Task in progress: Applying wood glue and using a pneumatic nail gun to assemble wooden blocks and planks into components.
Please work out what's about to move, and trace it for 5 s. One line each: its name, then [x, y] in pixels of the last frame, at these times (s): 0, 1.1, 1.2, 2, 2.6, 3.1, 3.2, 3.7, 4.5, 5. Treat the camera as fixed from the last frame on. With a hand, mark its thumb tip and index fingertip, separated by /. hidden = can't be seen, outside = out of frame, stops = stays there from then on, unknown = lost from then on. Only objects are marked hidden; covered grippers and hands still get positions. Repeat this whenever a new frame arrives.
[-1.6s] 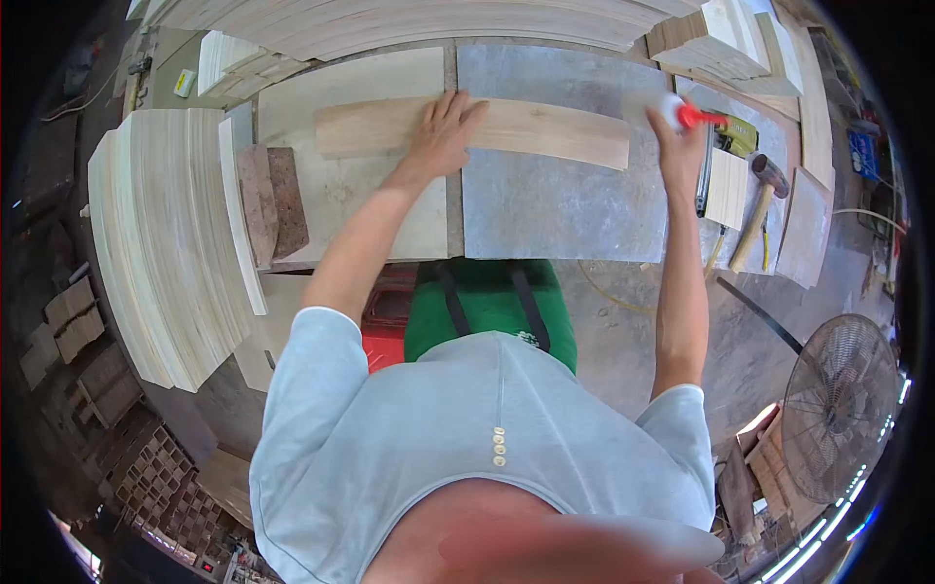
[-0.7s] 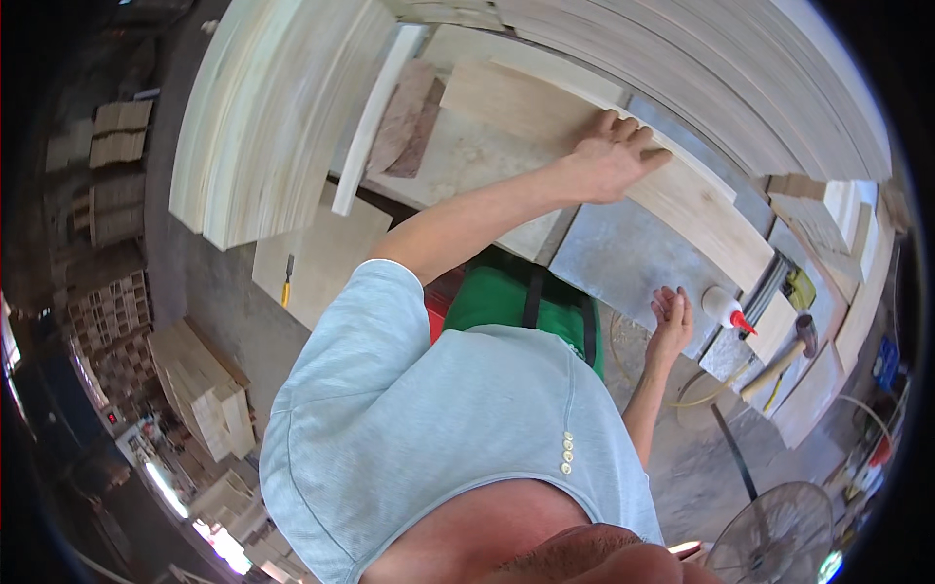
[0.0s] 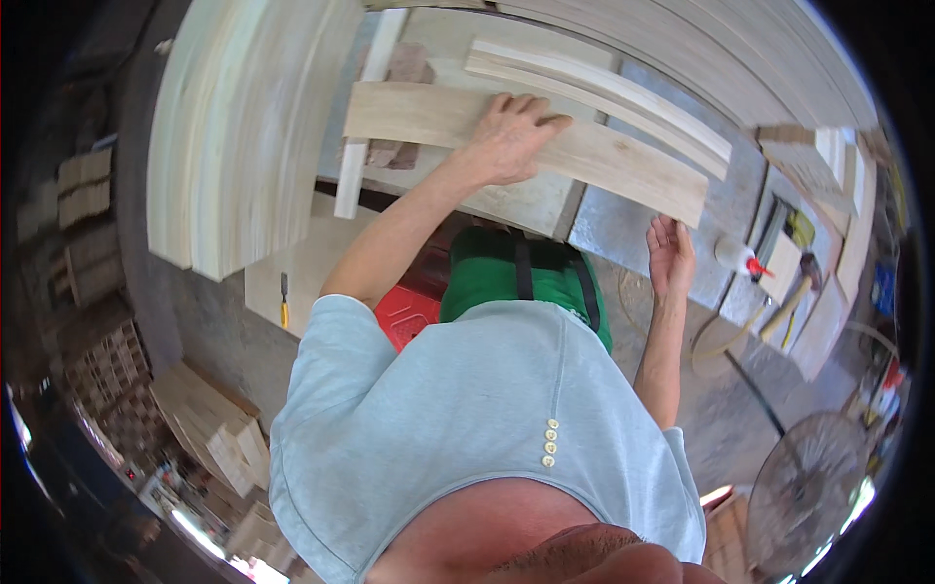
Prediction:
small striped wooden block: [782, 267] [782, 267] [782, 267] [777, 236] [682, 212] [647, 186] [645, 181] [647, 197] [609, 257] [660, 246]
small plain wooden block: hidden hidden hidden outside outside outside outside outside [603, 272] [657, 260]
left hand: [530, 159]/[567, 122] [484, 292]/[482, 283] [489, 296]/[483, 286] [448, 68]/[435, 45] outside outside outside outside [601, 228]/[613, 227] [512, 360]/[513, 357]
right hand: [683, 226]/[674, 214] [769, 294]/[771, 291] [767, 283]/[773, 286] [788, 294]/[795, 274] [707, 247]/[715, 232] [692, 203]/[694, 197] [691, 198]/[692, 192] [709, 208]/[711, 201] [633, 195]/[615, 182] [685, 209]/[673, 211]

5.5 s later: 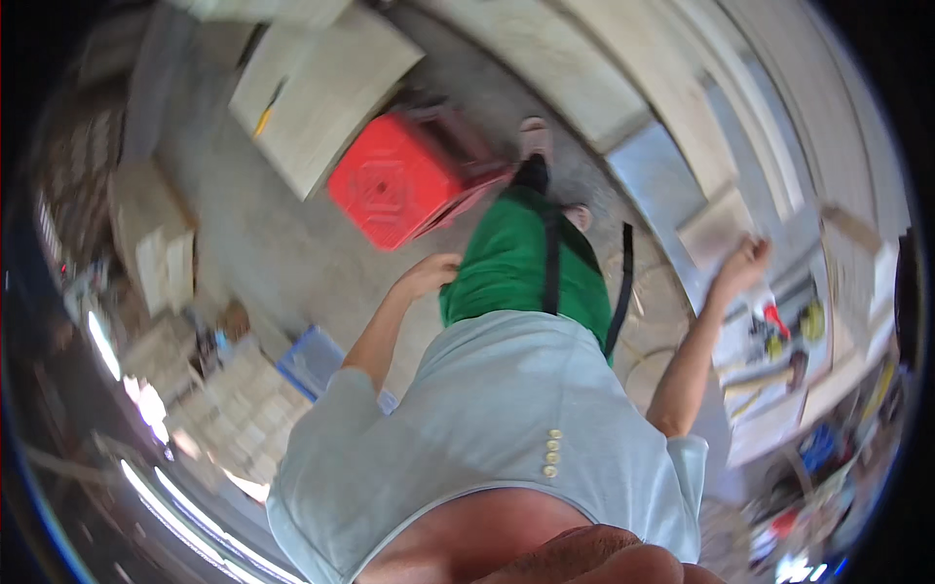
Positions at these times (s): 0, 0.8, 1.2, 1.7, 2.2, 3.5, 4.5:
small striped wooden block: [716, 226] [716, 226] [716, 226] [716, 226] [716, 226] [726, 236] [657, 182]
small plain wooden block: [711, 232] hidden hidden hidden hidden [708, 209] [651, 173]
red plastic stool: [392, 181] [392, 181] [379, 134] hidden hidden hidden hidden
left hand: [460, 277]/[465, 273] [420, 238]/[423, 235] [363, 147]/[364, 135] [327, 160]/[326, 129] [417, 147]/[419, 141] [472, 119]/[488, 98] [645, 199]/[691, 133]
right hand: [741, 236]/[752, 236] [538, 324]/[535, 322] [483, 162]/[486, 155] [481, 148]/[487, 139] [576, 166]/[583, 155] [701, 236]/[720, 252] [616, 215]/[660, 193]

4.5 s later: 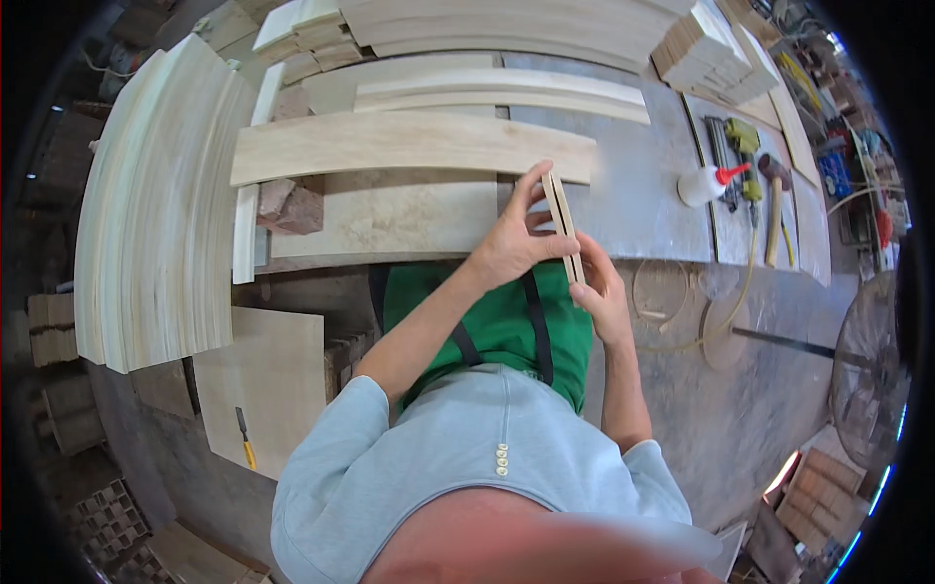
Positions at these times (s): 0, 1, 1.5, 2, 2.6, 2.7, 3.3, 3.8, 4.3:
white glue bottle with red nozzle: [704, 184] [704, 184] [704, 184] [704, 184] [687, 204] [710, 212] [678, 189] [684, 183] [670, 190]
small striped wooden block: [568, 228] [608, 236] [610, 215] [567, 232] [526, 235] [536, 227] [533, 225] [541, 222] [528, 225]
small plain wooden block: [558, 229] [583, 235] [586, 214] [534, 230] [502, 239] [512, 231] [511, 229] [528, 229] [512, 232]
left hand: [576, 250]/[545, 165] [600, 295]/[605, 185] [600, 262]/[607, 175] [566, 289]/[559, 188] [524, 287]/[512, 186] [529, 278]/[518, 176] [523, 279]/[516, 176] [529, 278]/[519, 176] [516, 282]/[508, 180]
right hand: [573, 287]/[579, 234] [578, 305]/[604, 221] [582, 261]/[606, 195] [696, 213]/[720, 207] [695, 227]/[704, 196] [727, 236]/[730, 204] [710, 207]/[693, 163] [707, 202]/[695, 153] [694, 212]/[687, 148]

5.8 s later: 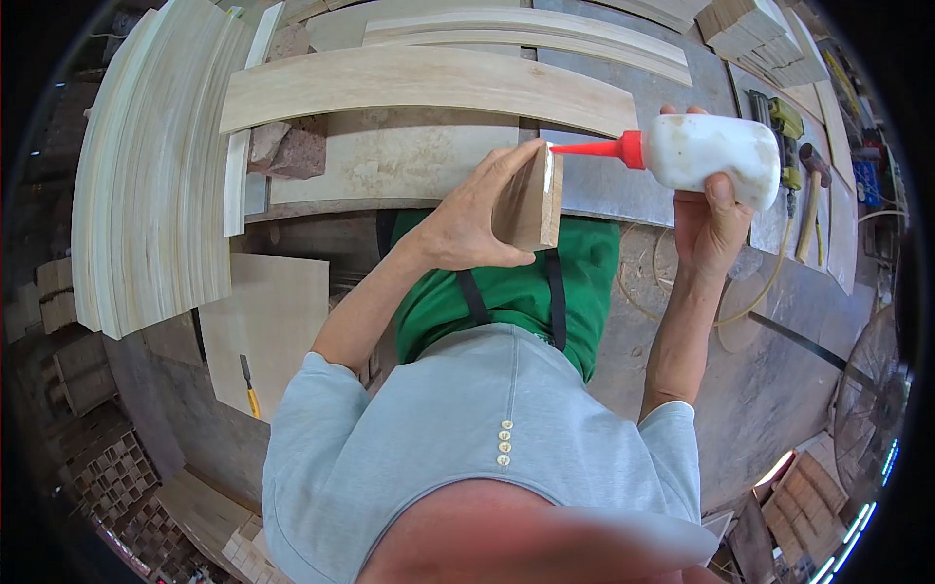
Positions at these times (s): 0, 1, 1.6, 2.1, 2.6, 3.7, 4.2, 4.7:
white glue bottle with red nozzle: [701, 155] [690, 209] [697, 193] [697, 160] [742, 162] [568, 46] [568, 34] [568, 34]
small striped wooden block: [551, 196] [538, 184] [533, 197] [535, 212] [472, 224] [477, 225] [532, 175] [551, 175]
small plain wooden block: [527, 199] [514, 187] [517, 200] [518, 214] [453, 223] [466, 231] [515, 180] [522, 179]
left hand: [526, 256]/[537, 138] [519, 245]/[522, 131] [518, 267]/[527, 148] [516, 281]/[533, 158] [477, 286]/[464, 175] [481, 285]/[464, 177] [527, 238]/[513, 120] [520, 233]/[530, 119]
right hand: [718, 177]/[718, 117] [707, 242]/[704, 158] [711, 226]/[710, 143] [712, 179]/[713, 124] [754, 145]/[737, 132] [575, 44]/[563, 32] [571, 192]/[570, 118] [523, 245]/[547, 133]

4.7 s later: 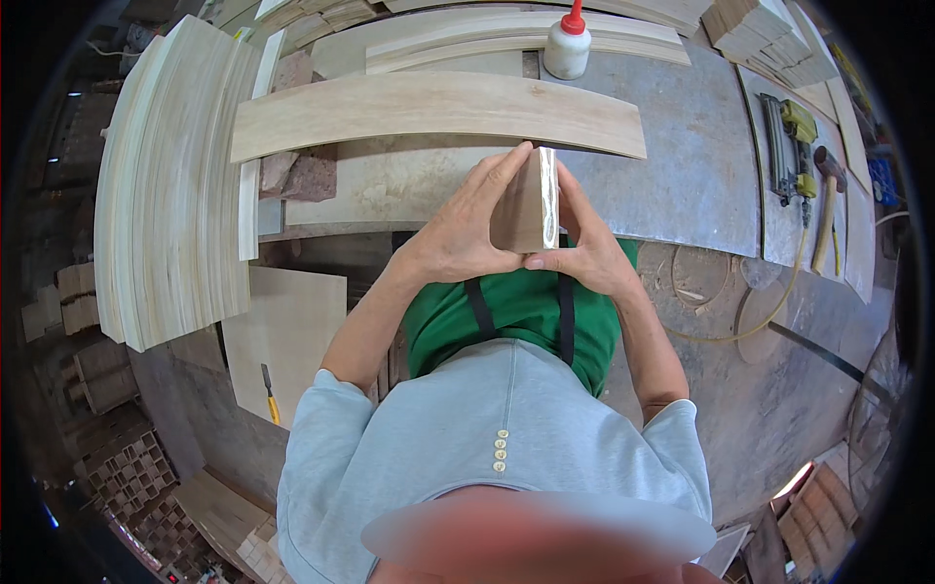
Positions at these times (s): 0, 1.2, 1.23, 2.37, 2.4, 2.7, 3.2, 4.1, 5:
small striped wooden block: [551, 199] [625, 236] [624, 236] [654, 188] [659, 179] [688, 154] [722, 127] [736, 146] hidden
small plain wooden block: [524, 201] [454, 185] [454, 185] [454, 185] [454, 185] [454, 185] [454, 185] hidden hidden
left hand: [522, 257]/[527, 143] [582, 254]/[592, 197] [589, 256]/[598, 208] [622, 226]/[639, 185] [627, 222]/[643, 181] [663, 202]/[682, 153] [717, 185]/[723, 139] [584, 189]/[596, 121] [653, 222]/[637, 149]
right hand: [523, 270]/[547, 155] [647, 286]/[629, 196] [648, 284]/[630, 199] [623, 217]/[671, 173] [628, 211]/[673, 168] [669, 184]/[699, 142] [713, 160]/[727, 112] [736, 171]/[736, 125] unknown

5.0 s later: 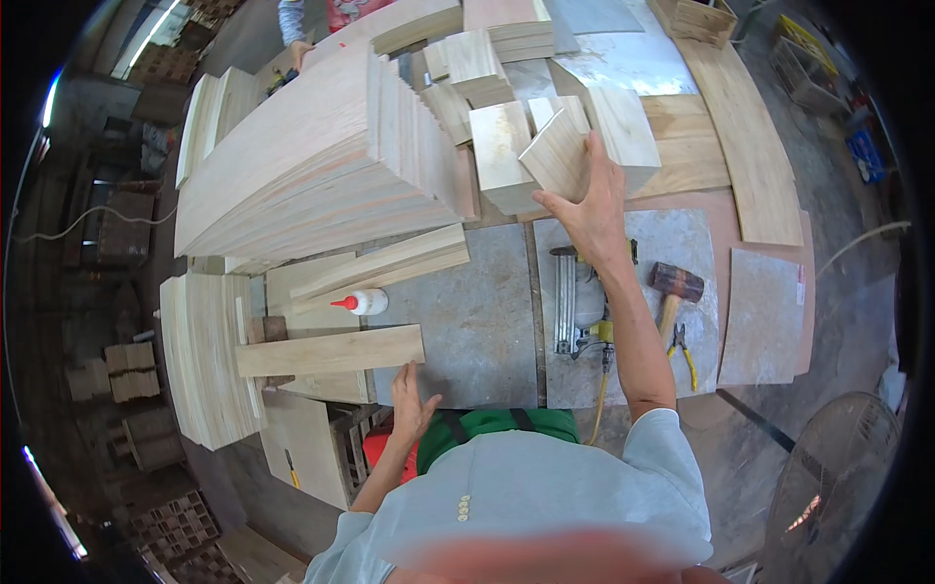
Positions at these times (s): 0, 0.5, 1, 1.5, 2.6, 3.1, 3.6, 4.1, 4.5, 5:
small striped wooden block: [558, 155] [583, 165] [598, 181] [574, 203] [539, 254] [539, 253] [537, 258] [522, 270] [490, 299] [445, 320]
left hand: [436, 398]/[411, 362] [541, 223]/[545, 202] [580, 193]/[579, 180] [565, 249]/[560, 212] [519, 294]/[523, 277] [518, 292]/[522, 276] [516, 298]/[518, 281] [505, 314]/[501, 299] [490, 345]/[476, 323] [417, 399]/[411, 388]
right hand: [546, 193]/[598, 136] [628, 147]/[583, 126] [629, 166]/[595, 148] [584, 190]/[582, 177] [572, 250]/[566, 237] [572, 248]/[566, 235] [567, 254]/[561, 242] [529, 289]/[547, 251] [481, 323]/[499, 267] [440, 335]/[432, 301]

